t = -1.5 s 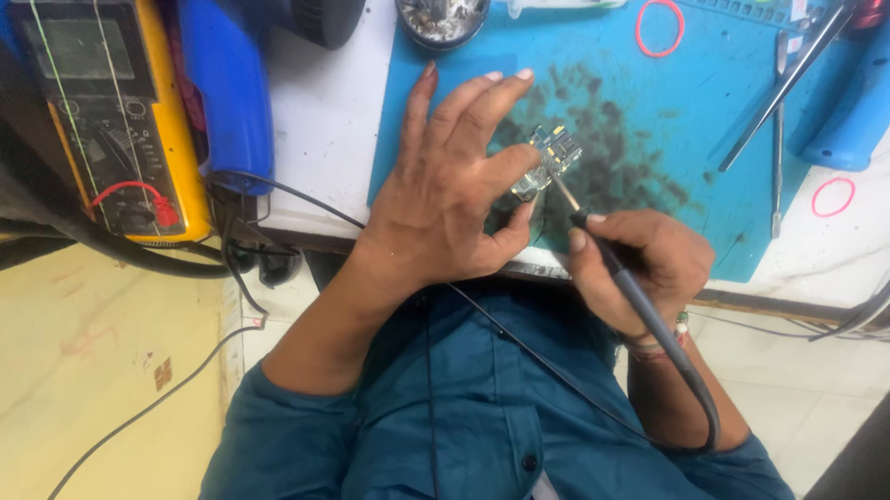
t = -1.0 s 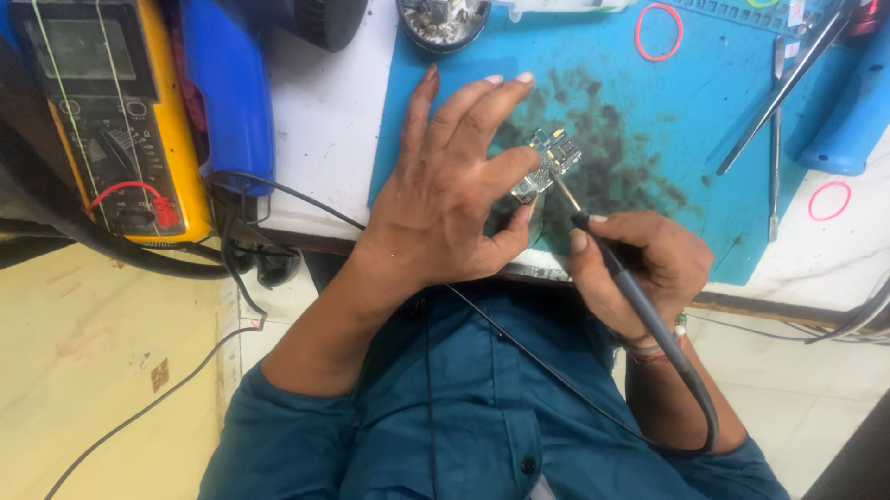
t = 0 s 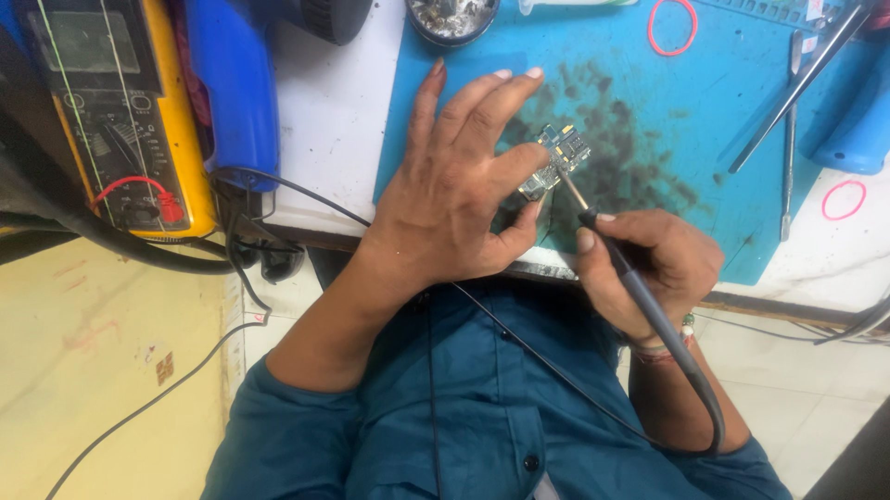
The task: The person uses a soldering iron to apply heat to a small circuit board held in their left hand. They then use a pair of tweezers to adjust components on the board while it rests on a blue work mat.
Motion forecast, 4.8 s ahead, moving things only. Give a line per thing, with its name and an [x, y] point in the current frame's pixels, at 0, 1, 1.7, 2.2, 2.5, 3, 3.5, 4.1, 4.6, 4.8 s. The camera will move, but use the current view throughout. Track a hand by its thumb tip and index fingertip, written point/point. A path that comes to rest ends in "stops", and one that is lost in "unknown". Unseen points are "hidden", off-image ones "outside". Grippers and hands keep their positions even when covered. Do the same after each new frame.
left hand: [534, 208]/[538, 160] [520, 198]/[536, 149] [521, 198]/[517, 175] [521, 198]/[523, 169] [526, 198]/[523, 169] [526, 197]/[523, 168] [529, 197]/[524, 168] [523, 201]/[520, 177] stops

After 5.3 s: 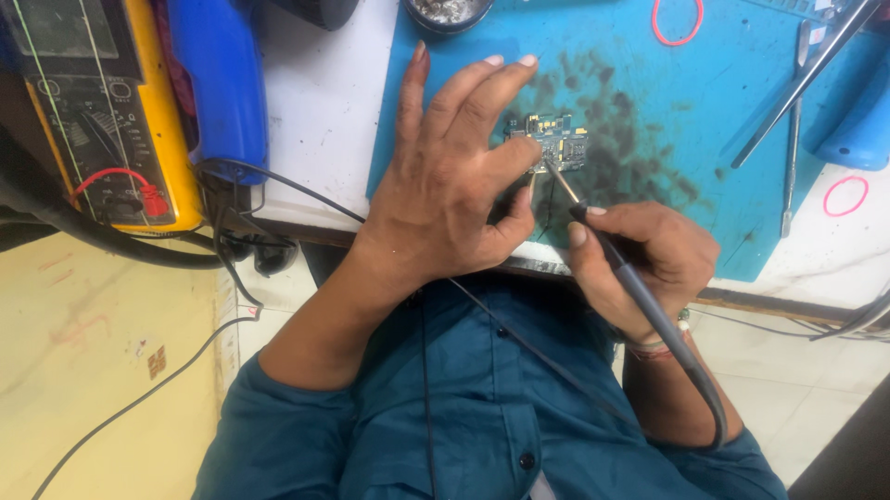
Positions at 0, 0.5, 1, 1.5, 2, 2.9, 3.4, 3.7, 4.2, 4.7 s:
black and grey soldering iron: [622, 269] [621, 270] [620, 270] [621, 271] [621, 271] [621, 271] [623, 274] [651, 275] [626, 272] [620, 272]
left hand: [519, 190]/[519, 166] [519, 189]/[519, 164] [519, 191]/[522, 162] [521, 191]/[524, 162] [520, 190]/[517, 165] [521, 191]/[517, 167] [521, 188]/[522, 161] [523, 189]/[523, 119] [526, 188]/[523, 129] [522, 192]/[521, 137]
right hand: [576, 224]/[599, 215] [573, 225]/[596, 219] [573, 225]/[594, 218] [574, 226]/[595, 219] [576, 227]/[595, 217] [576, 227]/[596, 218] [581, 232]/[598, 224] [614, 225]/[634, 222] [578, 222]/[599, 214] [570, 228]/[591, 217]

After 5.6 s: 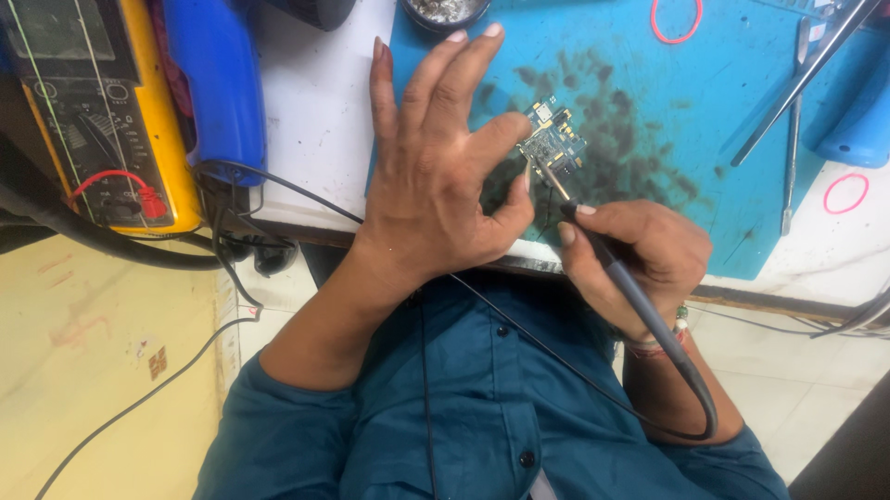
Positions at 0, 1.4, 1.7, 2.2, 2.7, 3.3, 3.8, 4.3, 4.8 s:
black and grey soldering iron: [613, 267] [612, 266] [613, 264] [611, 266] [615, 269] [612, 265] [614, 265] [615, 263] [637, 269]
right hand: [567, 226]/[586, 216] [566, 225]/[585, 213] [567, 222]/[587, 210] [563, 226]/[582, 215] [568, 225]/[587, 216] [567, 223]/[586, 211] [566, 223]/[585, 211] [567, 220]/[588, 209] [598, 220]/[624, 207]

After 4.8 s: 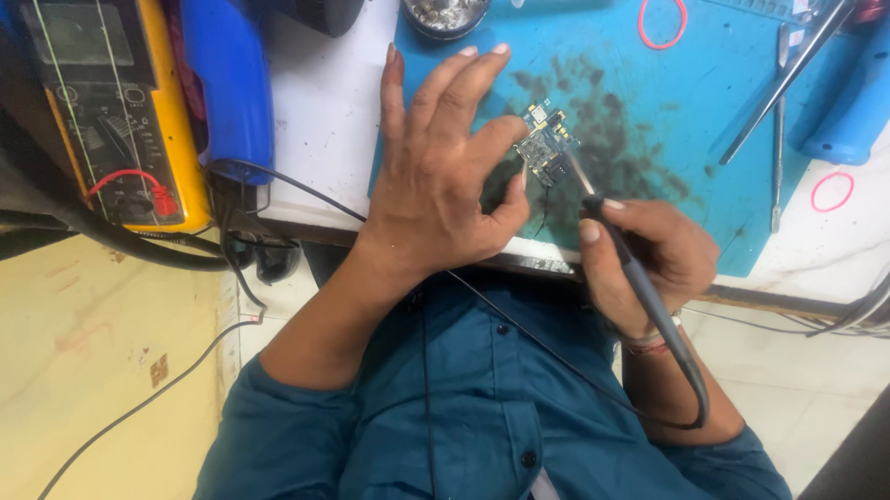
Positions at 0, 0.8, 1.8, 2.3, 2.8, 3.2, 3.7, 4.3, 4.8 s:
black and grey soldering iron: [631, 267] [677, 254] [642, 246] [627, 245] stops
left hand: [516, 178]/[514, 138] [543, 194]/[529, 113] [532, 194]/[511, 152] [536, 194]/[509, 163] stops
right hand: [593, 221]/[617, 207] [643, 203]/[654, 198] [594, 203]/[612, 196] [577, 202]/[593, 195] stops

